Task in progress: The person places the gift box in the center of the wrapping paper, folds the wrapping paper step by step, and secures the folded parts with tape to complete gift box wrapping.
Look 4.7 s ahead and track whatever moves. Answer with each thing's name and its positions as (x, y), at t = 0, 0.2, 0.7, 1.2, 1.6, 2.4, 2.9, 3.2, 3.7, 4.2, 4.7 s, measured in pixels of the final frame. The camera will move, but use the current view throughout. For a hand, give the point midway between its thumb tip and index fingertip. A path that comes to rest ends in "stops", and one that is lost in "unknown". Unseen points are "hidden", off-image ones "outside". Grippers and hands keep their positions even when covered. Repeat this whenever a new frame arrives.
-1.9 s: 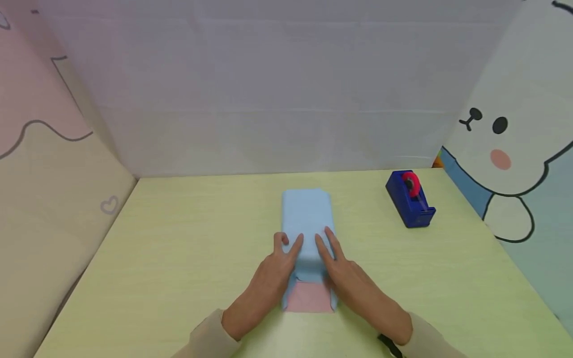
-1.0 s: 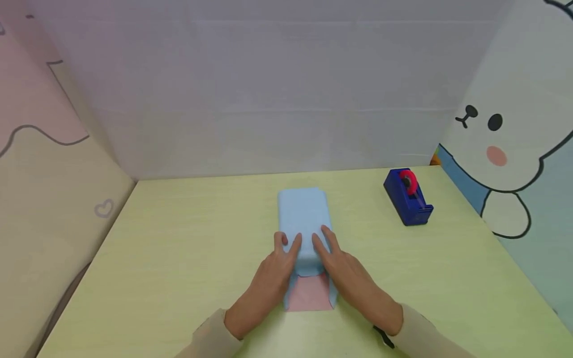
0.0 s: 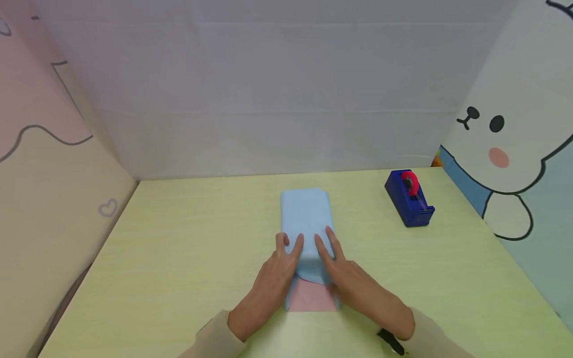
left hand: (294, 249) (293, 248) (293, 249) (293, 248) (293, 248) (293, 256) (291, 257) (290, 251) (290, 253) (289, 263) (295, 263)

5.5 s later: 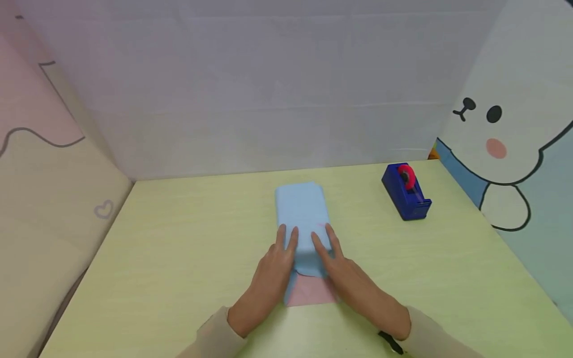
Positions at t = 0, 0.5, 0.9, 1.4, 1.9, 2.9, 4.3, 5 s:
left hand: (290, 242) (289, 243) (290, 243) (290, 244) (293, 247) (293, 246) (300, 246) (300, 240)
right hand: (321, 253) (325, 258) (323, 258) (321, 248) (319, 247) (318, 247) (335, 277) (324, 281)

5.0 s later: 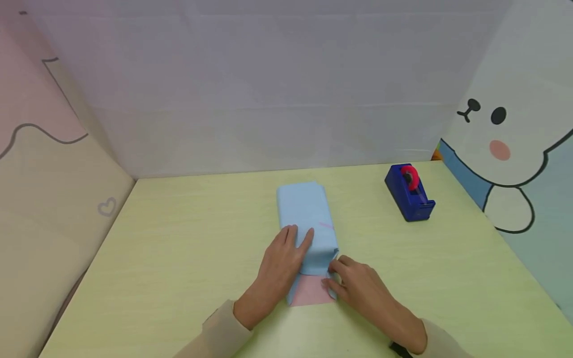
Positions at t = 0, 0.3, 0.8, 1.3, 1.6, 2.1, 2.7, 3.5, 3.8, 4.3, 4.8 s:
left hand: (303, 239) (303, 240) (304, 241) (312, 249) (310, 250) (310, 249) (310, 245) stops
right hand: (326, 280) (324, 280) (321, 278) (320, 273) (322, 275) (326, 284) (321, 295) (319, 299) (316, 310) (312, 319) (320, 274)

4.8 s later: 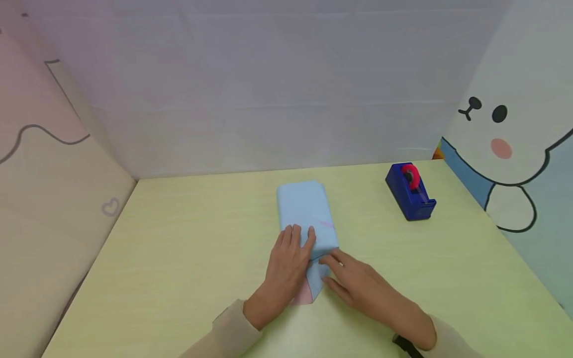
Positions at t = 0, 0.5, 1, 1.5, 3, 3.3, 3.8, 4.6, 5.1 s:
left hand: (308, 243) (303, 244) (297, 246) (290, 261) (300, 269) (302, 272) (307, 276) (307, 283) (310, 289)
right hand: (320, 273) (326, 250) (322, 250) (323, 247) (317, 253) (317, 253) stops

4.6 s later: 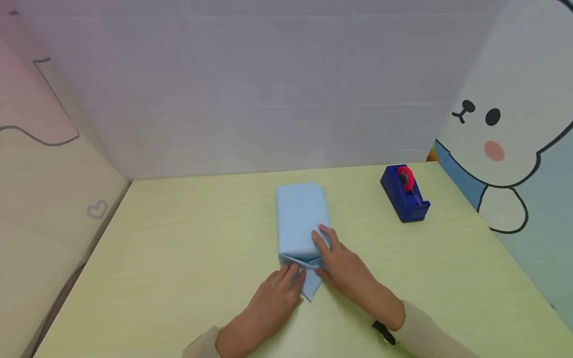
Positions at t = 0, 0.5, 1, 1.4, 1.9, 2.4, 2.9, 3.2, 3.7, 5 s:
left hand: (302, 285) (304, 292) (309, 298) (310, 299) (307, 295) (307, 297) (304, 291) (298, 278) (295, 275) (298, 267)

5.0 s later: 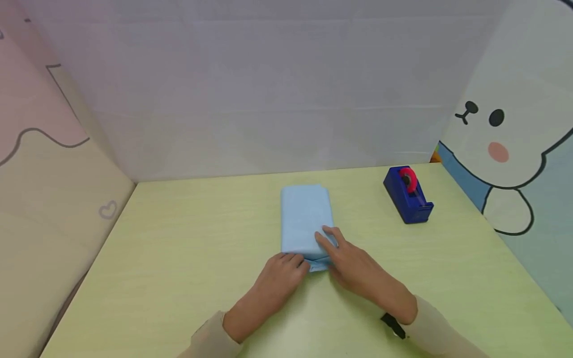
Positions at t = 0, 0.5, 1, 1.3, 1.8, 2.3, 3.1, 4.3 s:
left hand: (300, 268) (307, 260) (308, 257) (309, 254) (309, 253) (308, 250) (298, 248) (299, 248)

